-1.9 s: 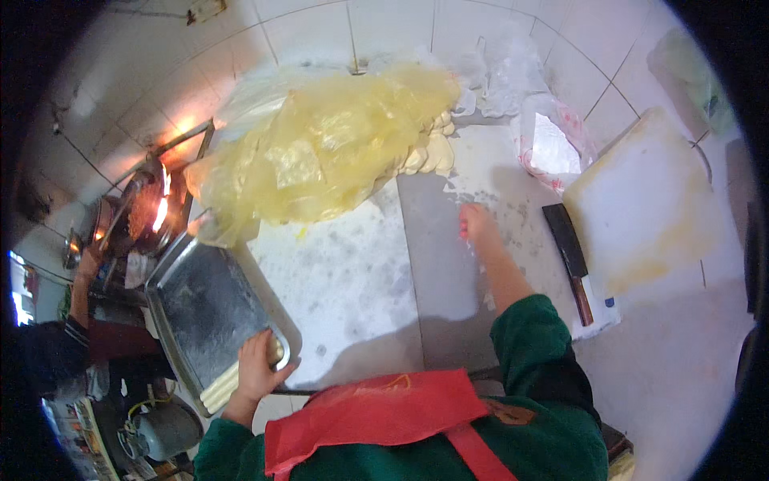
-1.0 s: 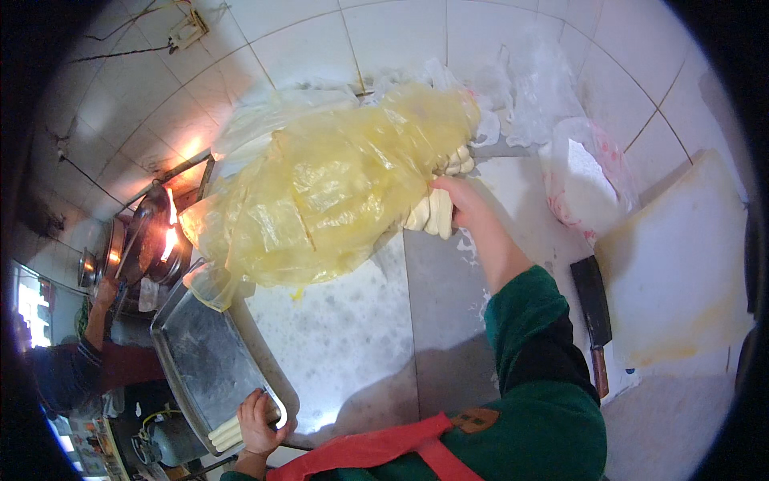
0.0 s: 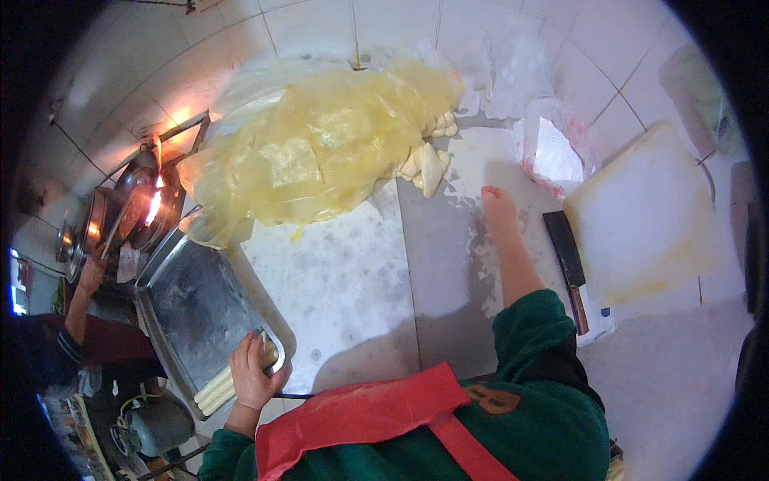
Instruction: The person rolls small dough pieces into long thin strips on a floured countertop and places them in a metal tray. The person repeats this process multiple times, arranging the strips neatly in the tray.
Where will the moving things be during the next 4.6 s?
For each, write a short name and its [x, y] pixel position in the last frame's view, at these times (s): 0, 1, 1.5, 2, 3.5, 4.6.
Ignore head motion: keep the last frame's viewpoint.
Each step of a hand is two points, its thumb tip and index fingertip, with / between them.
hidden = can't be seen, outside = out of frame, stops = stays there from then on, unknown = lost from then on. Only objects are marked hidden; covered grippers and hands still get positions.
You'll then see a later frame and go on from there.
dough piece: hidden hidden hidden [402, 221] [449, 257] [399, 356]
dough piece: hidden hidden hidden [399, 249] [318, 249] [318, 249]
left hand: [279, 368]/[259, 339] [282, 375]/[260, 346] [286, 370]/[262, 345] [323, 342]/[295, 297] [348, 351]/[343, 325] [390, 372]/[396, 339]
right hand: [483, 192]/[482, 189] [400, 137]/[407, 138] [393, 137]/[399, 135] [425, 199]/[415, 197] [435, 266]/[451, 239] [420, 368]/[429, 332]

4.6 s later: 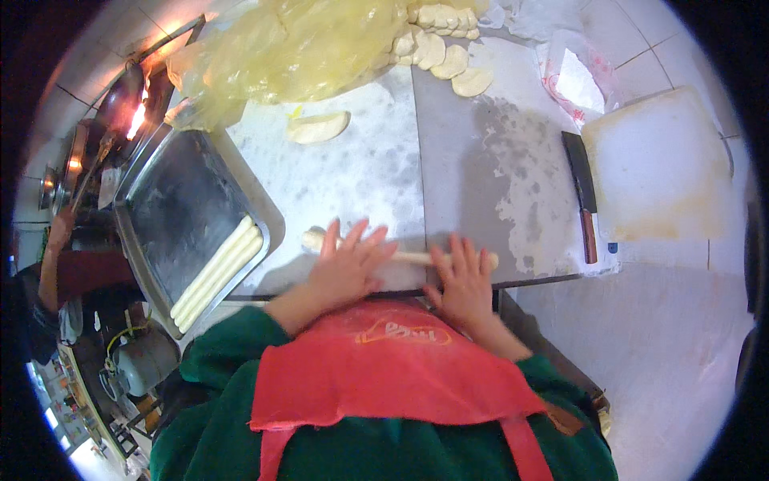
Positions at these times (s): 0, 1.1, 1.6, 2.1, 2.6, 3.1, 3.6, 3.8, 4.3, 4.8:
dough piece: [400, 255] [399, 199] [398, 225] [398, 221] [411, 241] [217, 253] [218, 270] [223, 271] [213, 268] [209, 267]
dough piece: [318, 127] [318, 127] [318, 127] [318, 127] [318, 127] [318, 127] [318, 127] [318, 127] [327, 117] [499, 206]
left hand: [388, 273]/[398, 233] [421, 226]/[414, 172] [379, 267]/[378, 219] [359, 225]/[340, 181] [342, 211]/[336, 204] [181, 293]/[176, 287] [207, 278]/[200, 263] [220, 286]/[217, 268] [241, 250]/[243, 226] [269, 239]/[258, 212]
right hand: [422, 271]/[434, 231] [386, 218]/[387, 178] [396, 240]/[398, 207] [455, 208]/[475, 175] [466, 190]/[471, 183] [248, 190]/[254, 183] [251, 234]/[250, 231] [250, 252]/[252, 247] [310, 141]/[323, 119] [461, 205]/[482, 181]

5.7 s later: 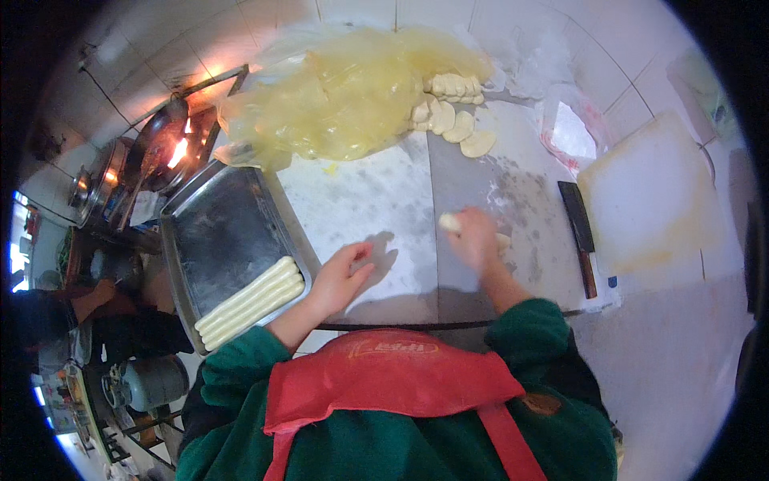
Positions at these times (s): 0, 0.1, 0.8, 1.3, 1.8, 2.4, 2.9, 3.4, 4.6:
dough piece: [471, 231] [448, 221] [431, 255] [426, 271] [422, 256] [424, 254] [420, 242] [430, 270] [241, 285]
left hand: [372, 265]/[367, 246] [415, 256]/[412, 225] [426, 265]/[425, 242] [370, 276]/[362, 239] [372, 280]/[365, 241] [428, 283]/[433, 243] [381, 263]/[373, 227] [363, 296]/[357, 277] [223, 297]/[219, 287]
right hand: [448, 228]/[456, 214] [433, 213]/[435, 209] [424, 231]/[435, 205] [486, 267]/[501, 241] [403, 265]/[416, 233] [453, 273]/[461, 241] [428, 247]/[433, 226] [505, 295]/[514, 277] [289, 249]/[288, 251]

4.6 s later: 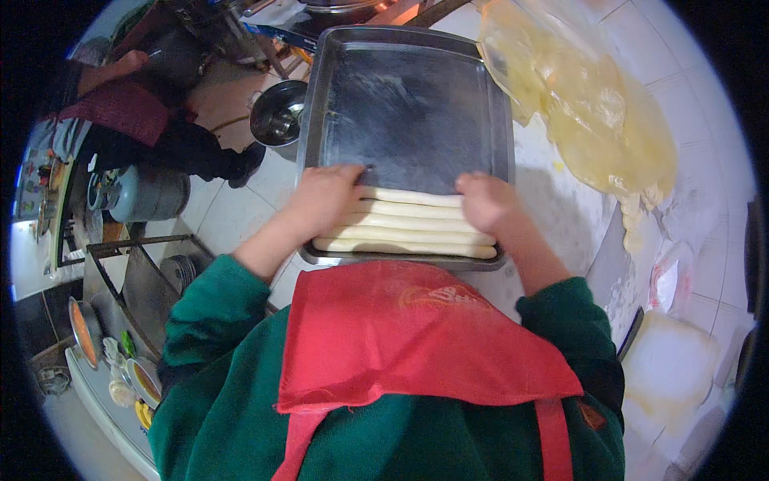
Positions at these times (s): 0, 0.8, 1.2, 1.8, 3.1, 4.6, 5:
dough piece: [406, 197] [429, 197] [414, 183] stops
dough piece: hidden hidden hidden hidden [608, 175] [600, 205] [591, 219]
oval dough piece: [634, 242] [634, 242] [634, 242] [624, 218] [624, 256] stops
oval dough piece: [633, 219] [633, 219] [633, 219] [623, 208] [626, 235] stops
left hand: [369, 193]/[364, 174] [456, 210]/[457, 183] [467, 183]/[469, 165] [420, 245]/[433, 221] [479, 246]/[486, 237] [459, 254]/[467, 245] [472, 265]/[483, 248]
right hand: [471, 197]/[461, 192] [556, 249]/[548, 242] [597, 283]/[594, 279] [627, 189]/[622, 189] [621, 236]/[623, 235] [612, 196]/[615, 189] [589, 223]/[597, 218]

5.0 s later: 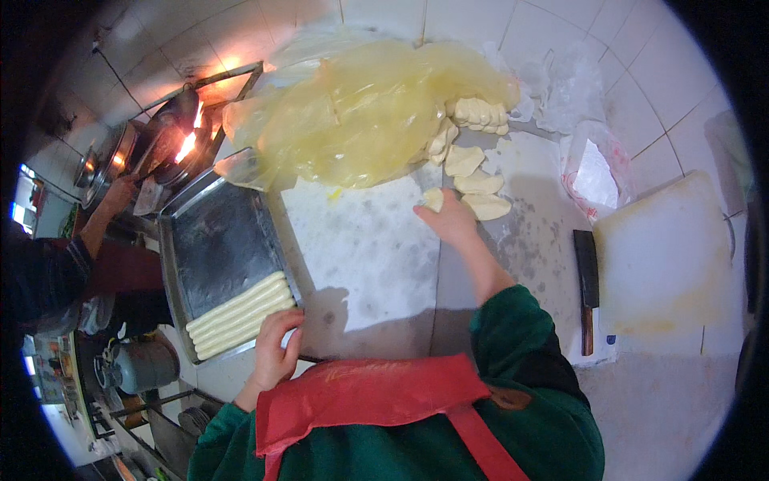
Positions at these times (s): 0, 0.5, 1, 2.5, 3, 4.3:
dough piece: [435, 202] [440, 317] [438, 300] [425, 286] [421, 281] [416, 265]
yellow plastic sheet: [361, 115] [361, 115] [361, 115] [361, 115] [359, 114] [337, 136]
left hand: [297, 333]/[293, 317] [280, 335]/[260, 305] [257, 307]/[235, 282] [260, 323]/[242, 302] [300, 208]/[298, 201] [344, 329]/[340, 307]
right hand: [430, 210]/[443, 196] [447, 323]/[447, 301] [422, 315]/[429, 287] [402, 302]/[411, 270] [406, 301]/[412, 273] [396, 266]/[405, 240]

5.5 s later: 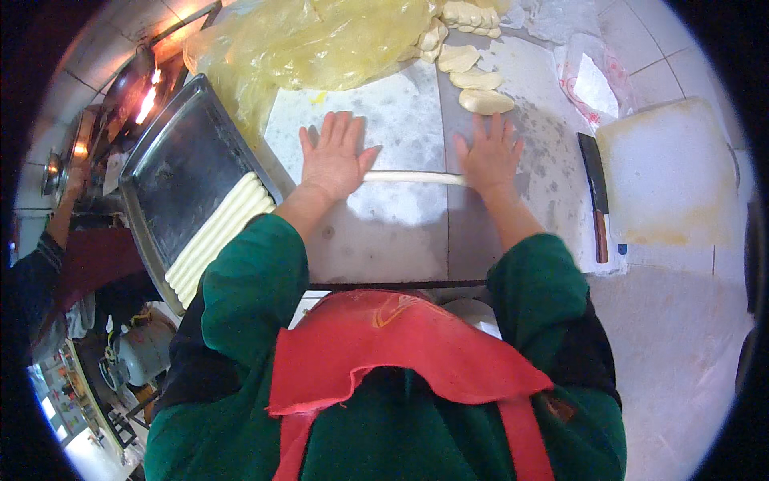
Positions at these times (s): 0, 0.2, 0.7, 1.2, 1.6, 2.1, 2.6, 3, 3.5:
dough piece: [411, 177] [400, 242] [400, 221] [417, 205] [406, 183] [407, 209] [239, 191] [218, 216] [218, 223]
left hand: [367, 178]/[358, 142] [331, 256]/[323, 212] [344, 248]/[346, 200] [400, 246]/[405, 194] [353, 217]/[339, 175] [359, 248]/[357, 218] [204, 204]/[200, 193] [181, 253]/[177, 243] [209, 238]/[206, 223]
right hand: [452, 166]/[470, 137] [466, 248]/[480, 214] [382, 239]/[384, 198] [443, 225]/[456, 193] [461, 183]/[473, 157] [477, 225]/[486, 199] [372, 124]/[373, 101] [245, 152]/[251, 144] [248, 195]/[243, 196]

